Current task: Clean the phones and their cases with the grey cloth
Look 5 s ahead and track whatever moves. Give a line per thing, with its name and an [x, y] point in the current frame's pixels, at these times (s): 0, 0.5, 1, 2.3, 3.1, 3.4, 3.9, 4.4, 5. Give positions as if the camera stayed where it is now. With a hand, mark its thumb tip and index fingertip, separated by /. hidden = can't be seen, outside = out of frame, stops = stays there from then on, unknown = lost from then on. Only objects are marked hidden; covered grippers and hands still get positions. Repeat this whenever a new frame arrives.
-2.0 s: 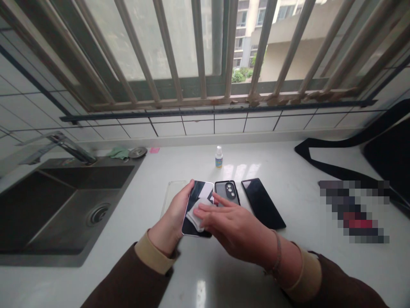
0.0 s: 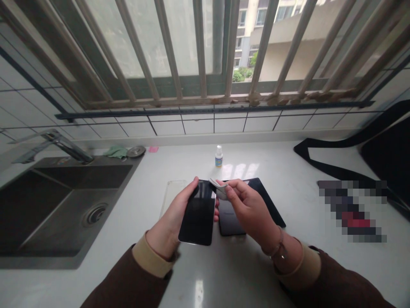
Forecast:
smartphone with pink edges: [199, 211] [202, 207] [199, 204] [187, 195] [204, 234] [208, 236] [203, 199] [191, 203] [165, 194]
grey cleaning cloth: [219, 189] [219, 188] [213, 193] [224, 192] [208, 203] [204, 209] [198, 217] [197, 227] [199, 239]
left hand: [199, 180]/[215, 193] [194, 181]/[213, 188] [193, 180]/[205, 186] [163, 174]/[193, 178] [206, 187]/[226, 221] [211, 190]/[226, 200] [199, 181]/[217, 195] [186, 178]/[207, 186] [162, 167]/[182, 177]
right hand: [225, 189]/[219, 189] [230, 186]/[224, 189] [218, 196]/[213, 197] [232, 183]/[228, 188] [215, 212]/[207, 215] [214, 221]/[206, 225] [209, 245]/[196, 254] [202, 258]/[197, 262] [208, 236]/[202, 242]

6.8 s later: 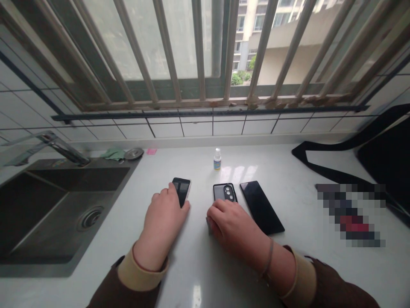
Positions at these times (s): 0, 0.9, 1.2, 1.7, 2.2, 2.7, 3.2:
grey cleaning cloth: [209, 229] [209, 232] [208, 231] [205, 254] [204, 251] [209, 236] [211, 228]
black-rimmed translucent phone case: [225, 194] [225, 194] [225, 194] [223, 205] [221, 207] [220, 197] [221, 197]
left hand: [184, 198]/[174, 188] [193, 190]/[184, 179] [201, 194]/[197, 205] [212, 212]/[207, 218] [204, 206]/[205, 208] [209, 195]/[208, 205] [210, 197]/[209, 205]
right hand: [210, 219]/[211, 224] [209, 219]/[211, 226] [209, 220]/[209, 225] [210, 251]/[211, 254] [209, 246]/[208, 246] [213, 229]/[213, 231] [214, 223]/[215, 225]

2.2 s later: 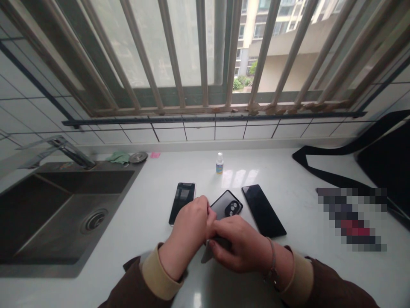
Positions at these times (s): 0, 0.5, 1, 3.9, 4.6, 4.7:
grey cleaning cloth: [208, 252] [213, 238] [214, 230] [223, 222] [230, 199] [239, 189]
black-rimmed translucent phone case: [224, 210] [223, 200] [225, 200] [212, 208] [210, 209] [214, 215]
left hand: [208, 209]/[208, 211] [212, 198]/[212, 208] [213, 199]/[212, 208] [173, 202]/[194, 200] [204, 191]/[222, 192] [206, 191]/[227, 198]
right hand: [213, 247]/[212, 247] [217, 231]/[217, 233] [217, 225]/[218, 227] [227, 210]/[225, 216] [239, 190]/[237, 194] [246, 184]/[244, 185]

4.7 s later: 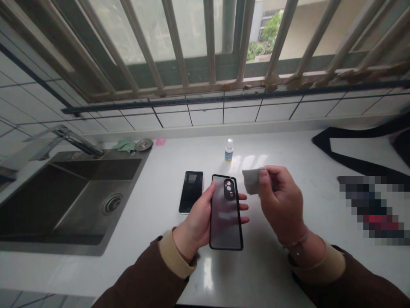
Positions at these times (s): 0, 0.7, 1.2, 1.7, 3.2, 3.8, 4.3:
grey cleaning cloth: [252, 181] [215, 218] [229, 188] [221, 197] [223, 200] [251, 177] [239, 185]
black-rimmed translucent phone case: [225, 211] [217, 200] [223, 211] [220, 212] [220, 214] [221, 215] [222, 216]
left hand: [215, 182]/[238, 189] [201, 176]/[226, 181] [211, 179]/[233, 182] [207, 178]/[226, 184] [211, 181]/[228, 185] [213, 180]/[232, 188] [214, 183]/[234, 189]
right hand: [260, 176]/[258, 176] [224, 227]/[213, 222] [240, 192]/[233, 182] [231, 203]/[220, 201] [235, 201]/[225, 200] [257, 175]/[253, 175] [247, 187]/[241, 183]

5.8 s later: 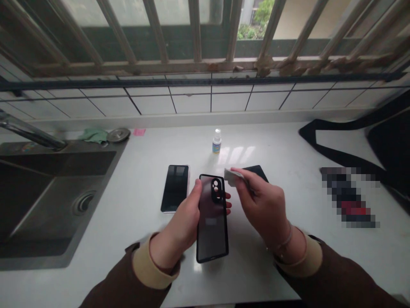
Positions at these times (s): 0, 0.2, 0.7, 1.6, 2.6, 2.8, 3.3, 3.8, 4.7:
grey cleaning cloth: [231, 176] [210, 184] [212, 213] [209, 229] [209, 232] [219, 203] [220, 191] [225, 176] [218, 196]
black-rimmed translucent phone case: [212, 216] [222, 230] [209, 211] [196, 204] [199, 205] [207, 215] [209, 242] [215, 219] [197, 203]
left hand: [201, 179]/[223, 185] [209, 183]/[222, 181] [192, 174]/[212, 174] [177, 170]/[205, 179] [177, 170]/[204, 178] [194, 174]/[215, 183] [223, 197]/[234, 213] [209, 181]/[215, 181] [184, 173]/[194, 162]
right hand: [237, 182]/[230, 172] [221, 202]/[207, 192] [222, 208]/[211, 209] [214, 228]/[208, 233] [214, 231]/[205, 234] [228, 199]/[221, 197] [231, 191]/[222, 187] [232, 180]/[227, 179] [220, 195]/[213, 194]

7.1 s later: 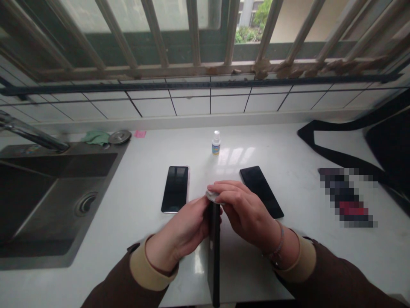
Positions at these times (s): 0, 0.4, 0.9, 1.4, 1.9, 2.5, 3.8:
grey cleaning cloth: [212, 196] [208, 216] [213, 187] [218, 205] [239, 168] [195, 216] [185, 244]
black-rimmed translucent phone case: [215, 242] [205, 208] [189, 187] [170, 200] [207, 222] [188, 204] [201, 208]
left hand: [217, 192]/[222, 200] [192, 177]/[204, 178] [164, 167]/[187, 163] [177, 206]/[166, 172] [191, 175]/[224, 187] [172, 173]/[196, 173] [183, 176]/[209, 185]
right hand: [224, 204]/[215, 204] [227, 240]/[215, 248] [223, 195]/[217, 193] [218, 194]/[216, 198] [245, 178]/[238, 161] [215, 231]/[192, 231] [209, 277]/[187, 279]

